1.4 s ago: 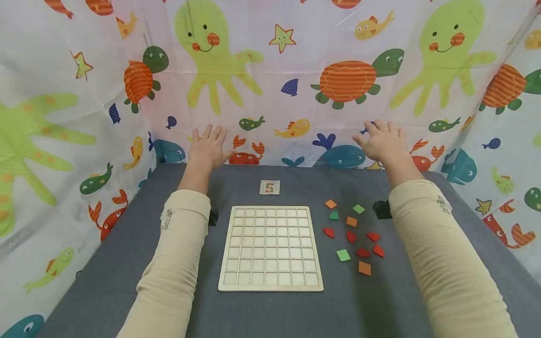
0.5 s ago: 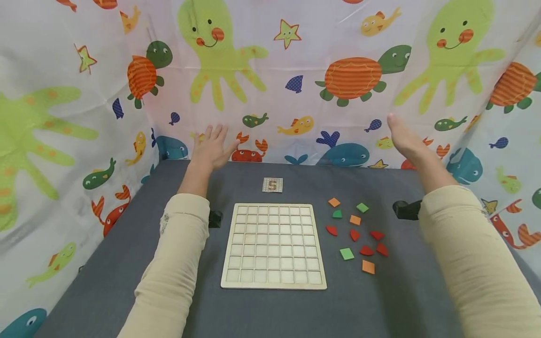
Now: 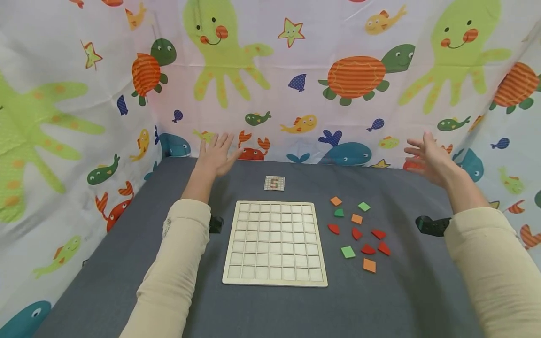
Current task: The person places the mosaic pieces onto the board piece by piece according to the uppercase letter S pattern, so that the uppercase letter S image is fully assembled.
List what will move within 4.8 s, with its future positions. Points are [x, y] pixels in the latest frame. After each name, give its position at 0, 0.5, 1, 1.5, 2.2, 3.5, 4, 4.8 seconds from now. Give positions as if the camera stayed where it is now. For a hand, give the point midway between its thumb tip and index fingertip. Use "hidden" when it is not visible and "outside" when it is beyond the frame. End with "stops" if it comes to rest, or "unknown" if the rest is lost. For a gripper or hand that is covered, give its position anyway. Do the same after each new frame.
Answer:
red quarter-circle tile: [379, 234] [379, 234] [379, 234] [379, 234] [379, 234] [376, 232] [377, 231] [378, 220]
right hand: [413, 136] [402, 156] [395, 174] [385, 188] [380, 207] [374, 228] [372, 228] [374, 221]

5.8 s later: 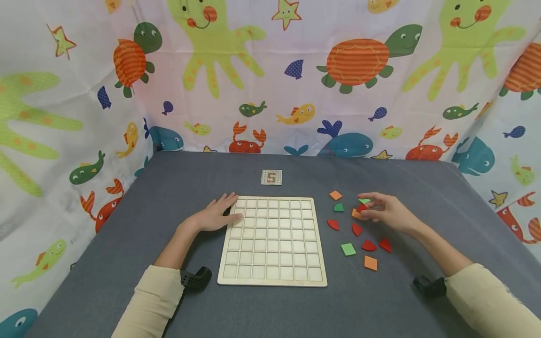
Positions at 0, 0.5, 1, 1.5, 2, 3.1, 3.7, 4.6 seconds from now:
red quarter-circle tile: [362, 208] [345, 203] [328, 204] [316, 203] [303, 204] [286, 209] stops
right hand: [360, 205] [346, 204] [328, 203] [316, 201] [304, 203] [288, 209] stops

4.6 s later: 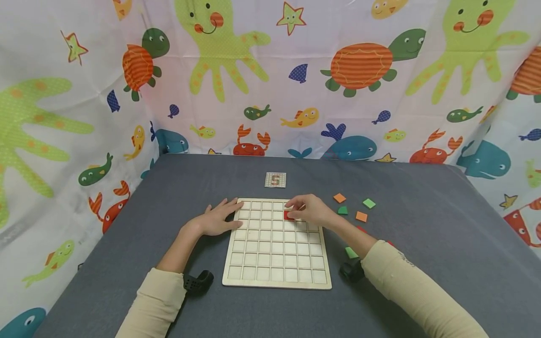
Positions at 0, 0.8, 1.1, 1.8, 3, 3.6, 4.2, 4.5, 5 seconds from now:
right hand: [289, 211] [293, 211] [293, 210] [314, 194] [351, 188] [359, 194] [357, 208] stops

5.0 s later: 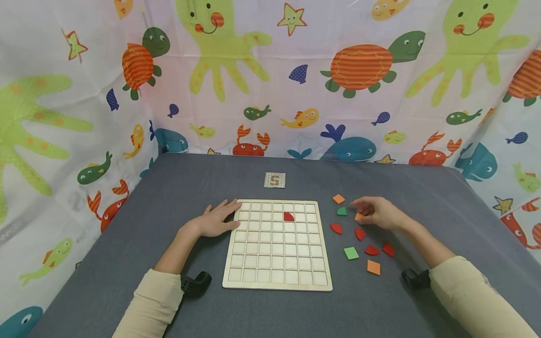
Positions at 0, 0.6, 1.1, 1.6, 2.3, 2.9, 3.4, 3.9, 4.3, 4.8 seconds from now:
orange square tile: [359, 218] [361, 217] [362, 213] [359, 207] [342, 204] [326, 205] [315, 207] [302, 205] [294, 206] [289, 206]
right hand: [356, 213] [356, 213] [358, 211] [357, 207] [340, 202] [324, 203] [312, 205] [299, 203] [292, 204] [288, 204]

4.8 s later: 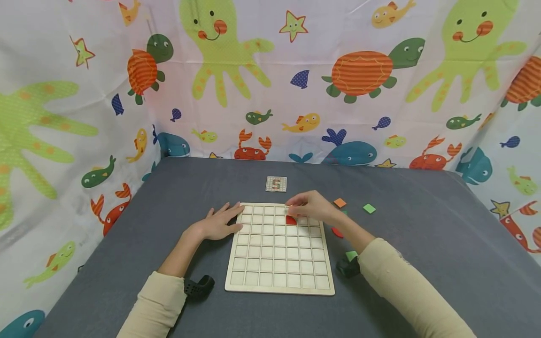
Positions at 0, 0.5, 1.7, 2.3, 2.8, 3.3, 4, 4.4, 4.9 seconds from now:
orange square tile: [291, 209] [286, 210] [279, 215] [280, 218] stops
right hand: [290, 208] [285, 208] [277, 214] [277, 213] [277, 211] [287, 192] [310, 189] [321, 196] [330, 207]

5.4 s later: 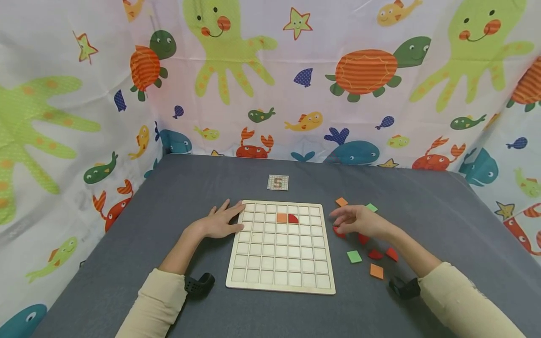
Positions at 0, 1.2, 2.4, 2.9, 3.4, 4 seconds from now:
red quarter-circle tile: [339, 231] [342, 225] [314, 207] [299, 207] [292, 208] [279, 212]
right hand: [336, 222] [337, 225] [314, 208] [301, 207] [292, 204] [279, 208]

